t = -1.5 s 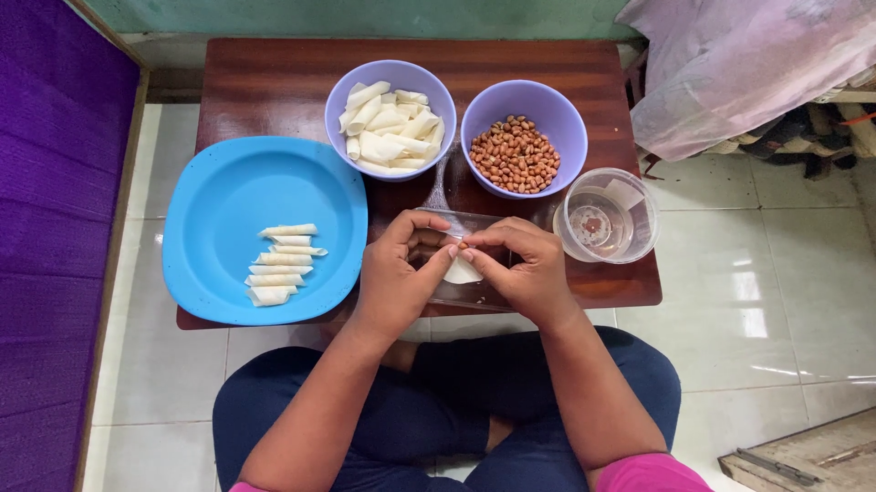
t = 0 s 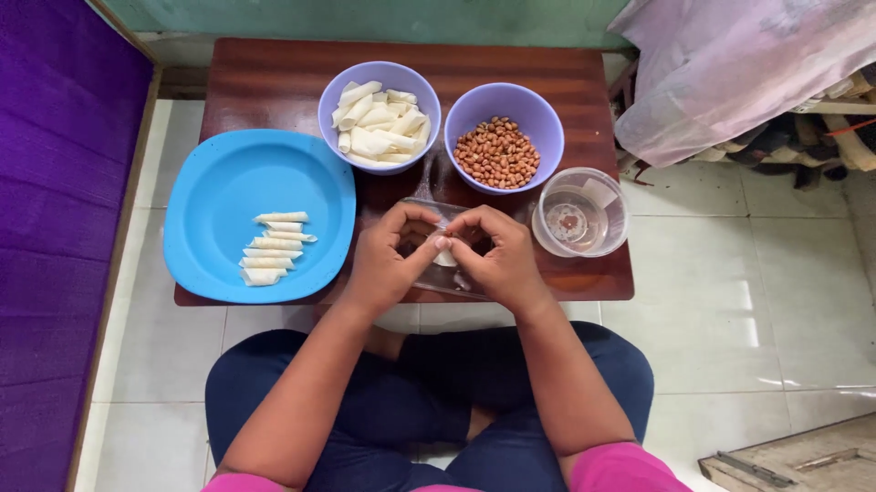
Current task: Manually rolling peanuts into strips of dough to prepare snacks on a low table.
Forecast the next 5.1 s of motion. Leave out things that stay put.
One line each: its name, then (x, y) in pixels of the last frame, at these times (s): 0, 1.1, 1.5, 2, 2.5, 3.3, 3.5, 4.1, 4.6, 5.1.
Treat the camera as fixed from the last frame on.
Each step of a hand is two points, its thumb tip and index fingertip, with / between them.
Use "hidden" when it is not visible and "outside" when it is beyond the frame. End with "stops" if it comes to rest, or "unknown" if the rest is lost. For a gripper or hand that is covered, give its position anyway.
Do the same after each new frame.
left hand: (445, 243)/(440, 221) (446, 254)/(441, 233) (444, 258)/(439, 237) (444, 256)/(437, 235) (441, 256)/(437, 236) (445, 258)/(435, 236) (446, 258)/(437, 239) (442, 261)/(441, 242) (441, 262)/(446, 250) (442, 263)/(448, 246)
right hand: (443, 245)/(448, 234) (454, 257)/(456, 255) (454, 257)/(458, 253) (453, 257)/(454, 249) (455, 254)/(457, 249) (453, 255)/(450, 232) stops

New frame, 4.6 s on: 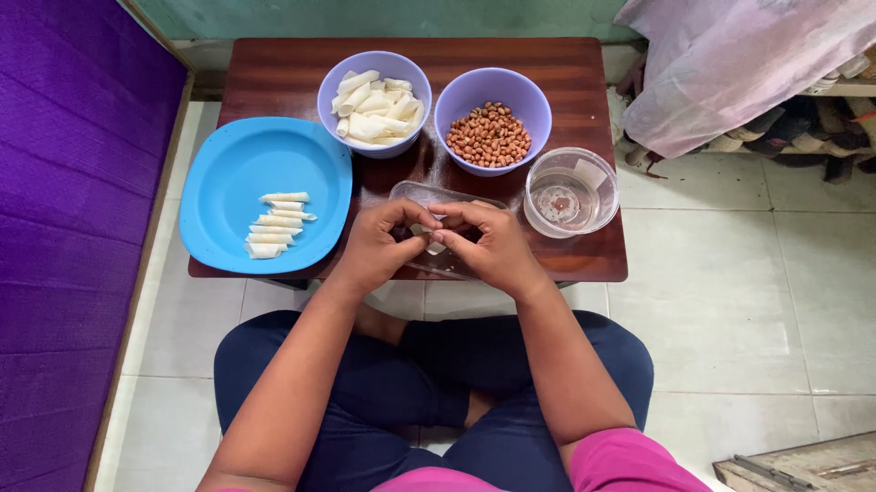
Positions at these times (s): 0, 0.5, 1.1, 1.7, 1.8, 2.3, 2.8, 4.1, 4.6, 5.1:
left hand: (429, 242)/(432, 230) (430, 243)/(434, 226) (434, 242)/(433, 218) (435, 241)/(432, 215) (435, 242)/(432, 214) (445, 240)/(434, 214) (440, 240)/(431, 216) (439, 244)/(435, 212) (429, 235)/(424, 203) (437, 228)/(441, 200)
right hand: (438, 238)/(431, 211) (438, 238)/(434, 212) (437, 239)/(436, 215) (437, 237)/(436, 214) (437, 237)/(437, 215) (441, 239)/(440, 225) (440, 241)/(439, 227) (439, 237)/(437, 211) (455, 229)/(446, 200) (475, 257)/(469, 203)

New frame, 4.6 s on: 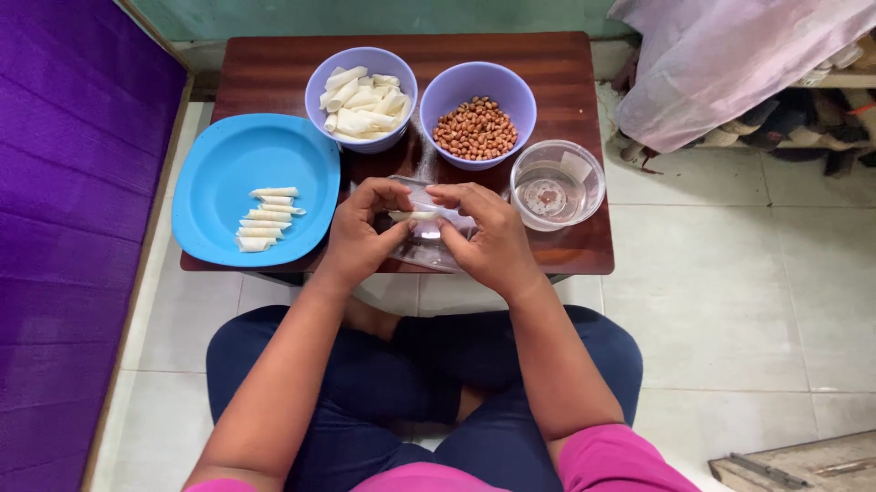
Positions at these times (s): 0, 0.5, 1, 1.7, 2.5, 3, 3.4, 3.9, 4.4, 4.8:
small white peanut dough roll: (416, 216) (423, 216) (449, 266) (444, 282) (436, 297) (404, 283) (342, 215) (268, 165) (257, 163) (232, 174)
left hand: (413, 227)/(407, 196) (418, 219)/(418, 189) (445, 263)/(464, 240) (452, 315)/(433, 233) (429, 303)/(424, 280) (397, 293)/(394, 276) (319, 223)/(328, 219) (253, 177)/(259, 158) (237, 175)/(245, 143) (223, 163)/(233, 139)
right hand: (436, 220)/(425, 191) (454, 247)/(447, 193) (455, 265)/(443, 212) (456, 289)/(447, 242) (437, 308)/(429, 295) (410, 289)/(397, 281) (363, 224)/(347, 212) (295, 175)/(275, 165) (285, 164)/(266, 156) (264, 173)/(234, 165)

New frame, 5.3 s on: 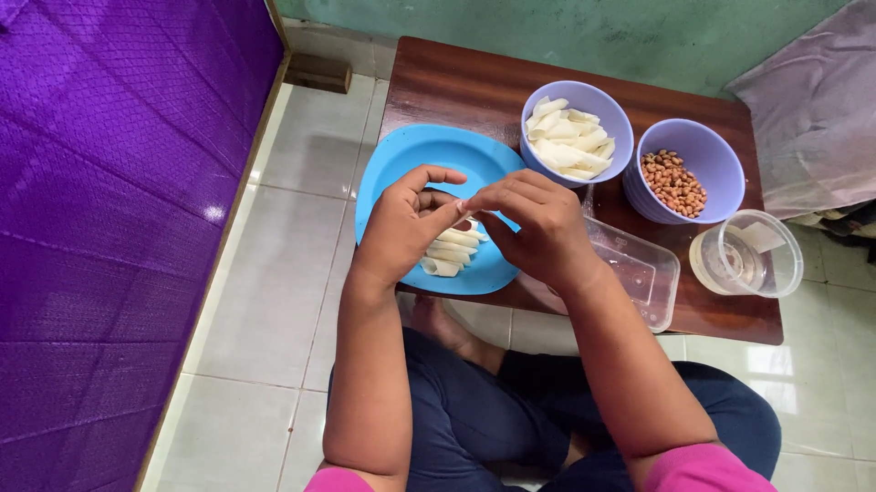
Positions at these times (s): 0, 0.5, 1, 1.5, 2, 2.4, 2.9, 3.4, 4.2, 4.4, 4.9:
small white peanut dough roll: (465, 213) (464, 211) (466, 203) (469, 195) (458, 203) (460, 204) (465, 201) (479, 211) stops
left hand: (461, 205)/(464, 178) (463, 214)/(459, 177) (464, 210)/(454, 177) (436, 201)/(449, 176) (437, 212)/(457, 195) (438, 218)/(457, 195) (439, 220)/(458, 197) (446, 226)/(462, 195) (497, 259)/(472, 203) (493, 259)/(471, 204) (529, 270)/(504, 204)
right hand: (479, 206)/(465, 205) (475, 206)/(480, 172) (463, 222)/(483, 174) (480, 203)/(475, 188) (474, 201)/(464, 196) (477, 202)/(464, 197) (483, 202)/(470, 192) (495, 223)/(486, 198) (494, 280)/(507, 206) (485, 278)/(497, 203) (524, 292)/(543, 219)

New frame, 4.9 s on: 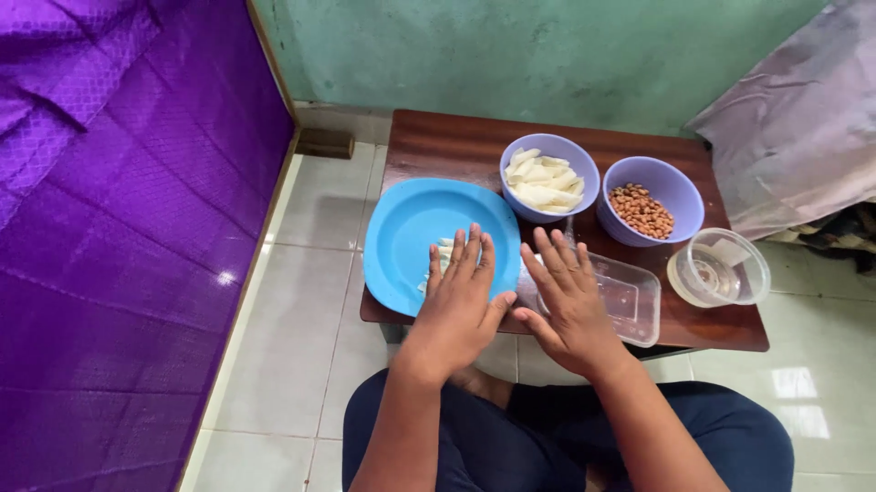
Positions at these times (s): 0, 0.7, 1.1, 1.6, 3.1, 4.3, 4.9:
left hand: (513, 293)/(487, 239) (593, 329)/(592, 273) (592, 331)/(583, 278) (590, 334)/(589, 293) (427, 251)/(430, 230) (423, 261)/(434, 225) (506, 321)/(505, 234)
right hand: (512, 314)/(520, 249) (582, 341)/(595, 273) (595, 339)/(606, 277) (603, 314)/(622, 265) (453, 228)/(442, 231) (484, 239)/(444, 205) (547, 324)/(551, 268)

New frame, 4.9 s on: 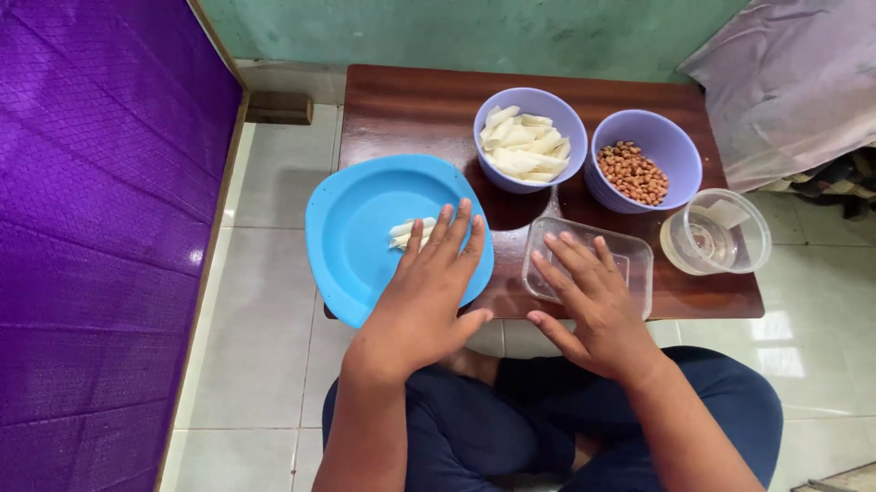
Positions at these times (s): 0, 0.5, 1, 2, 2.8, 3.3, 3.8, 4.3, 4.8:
left hand: (483, 316)/(480, 220) (413, 334)/(391, 224) (437, 343)/(411, 224) (608, 196)/(631, 152) (599, 183)/(596, 171) (609, 181)/(604, 168) (609, 176)/(601, 163) (598, 169)/(588, 158) (609, 172)/(603, 164)
right hand: (528, 316)/(531, 256) (477, 292)/(459, 260) (476, 317)/(469, 269) (671, 196)/(680, 146) (592, 195)/(592, 164) (598, 187)/(596, 161) (598, 180)/(597, 164) (600, 172)/(597, 166) (627, 189)/(623, 171)

